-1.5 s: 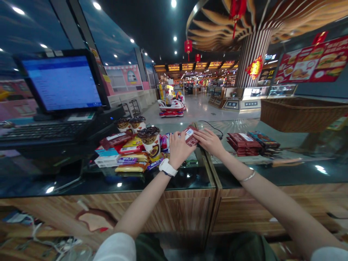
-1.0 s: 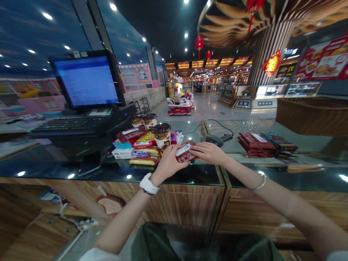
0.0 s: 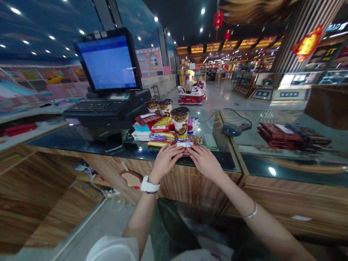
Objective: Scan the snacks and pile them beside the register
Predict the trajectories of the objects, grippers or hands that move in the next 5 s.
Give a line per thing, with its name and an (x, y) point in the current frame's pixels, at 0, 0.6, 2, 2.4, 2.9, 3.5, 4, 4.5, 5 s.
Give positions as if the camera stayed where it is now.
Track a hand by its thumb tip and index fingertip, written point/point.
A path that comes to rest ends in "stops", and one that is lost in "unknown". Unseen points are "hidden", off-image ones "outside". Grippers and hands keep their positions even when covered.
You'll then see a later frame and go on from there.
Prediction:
dark red snack packet: (281, 130) (281, 130) (281, 130) (281, 130) (275, 126) (278, 125) (281, 127) (276, 128) (239, 130)
left hand: (182, 155)/(185, 151) (180, 154)/(186, 149) (257, 146)/(262, 141) (271, 134)/(279, 126) (271, 134)/(273, 124) (269, 136)/(274, 129) (276, 133)/(278, 134) (260, 139)/(271, 128) (229, 140)/(241, 115)
right hand: (191, 157)/(187, 150) (189, 158)/(187, 147) (267, 140)/(264, 127) (283, 137)/(282, 123) (280, 141)/(277, 126) (282, 137)/(277, 128) (284, 136)/(276, 127) (285, 134)/(272, 126) (247, 132)/(239, 131)

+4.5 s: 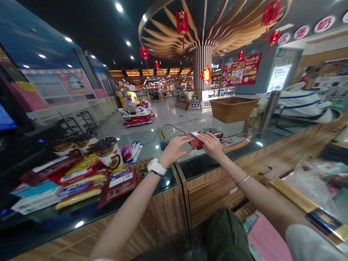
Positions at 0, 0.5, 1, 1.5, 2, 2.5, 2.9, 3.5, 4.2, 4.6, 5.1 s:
dark red snack packet: (196, 140) (173, 150) (161, 144) (156, 148) (157, 145) (155, 143) (154, 142) (149, 138) (145, 142) stops
handheld barcode scanner: (170, 146) (170, 146) (170, 146) (170, 146) (170, 146) (170, 146) (170, 148) (172, 135) (168, 142) stops
left hand: (190, 151)/(194, 140) (170, 161)/(171, 136) (158, 150)/(156, 134) (154, 151)/(154, 137) (157, 153)/(155, 136) (154, 152)/(152, 135) (153, 151)/(150, 135) (149, 147)/(141, 132) (144, 151)/(142, 135) stops
right hand: (203, 142)/(194, 138) (179, 150)/(174, 150) (173, 139)/(164, 138) (161, 155)/(153, 135) (163, 152)/(155, 135) (184, 144)/(172, 138) (179, 147)/(170, 143) (178, 141)/(173, 135) (172, 149)/(173, 144) stops

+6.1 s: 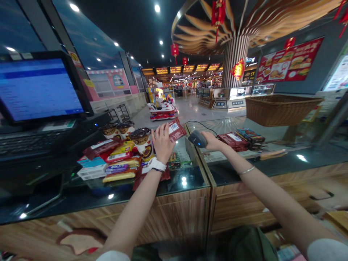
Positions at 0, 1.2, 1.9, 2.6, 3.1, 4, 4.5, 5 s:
dark red snack packet: (175, 130) (184, 135) (188, 142) (165, 168) (157, 174) (154, 172) (154, 172) (158, 172)
left hand: (173, 140)/(169, 124) (182, 143)/(181, 126) (186, 151)/(187, 133) (163, 181)/(165, 157) (156, 189)/(157, 166) (148, 187)/(150, 177) (144, 187)/(148, 178) (158, 176)/(160, 166)
right hand: (201, 145)/(197, 138) (198, 140)/(194, 125) (193, 150)/(186, 136) (170, 179)/(162, 160) (159, 188)/(152, 168) (164, 182)/(156, 176) (163, 184)/(155, 179) (168, 179)/(161, 169)

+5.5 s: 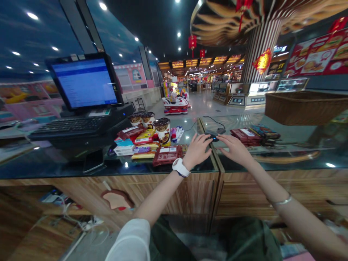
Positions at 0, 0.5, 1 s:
left hand: (211, 149)/(214, 141) (236, 142)/(241, 133) (238, 140)/(243, 132)
right hand: (219, 147)/(215, 137) (244, 141)/(239, 129) (246, 141)/(240, 131)

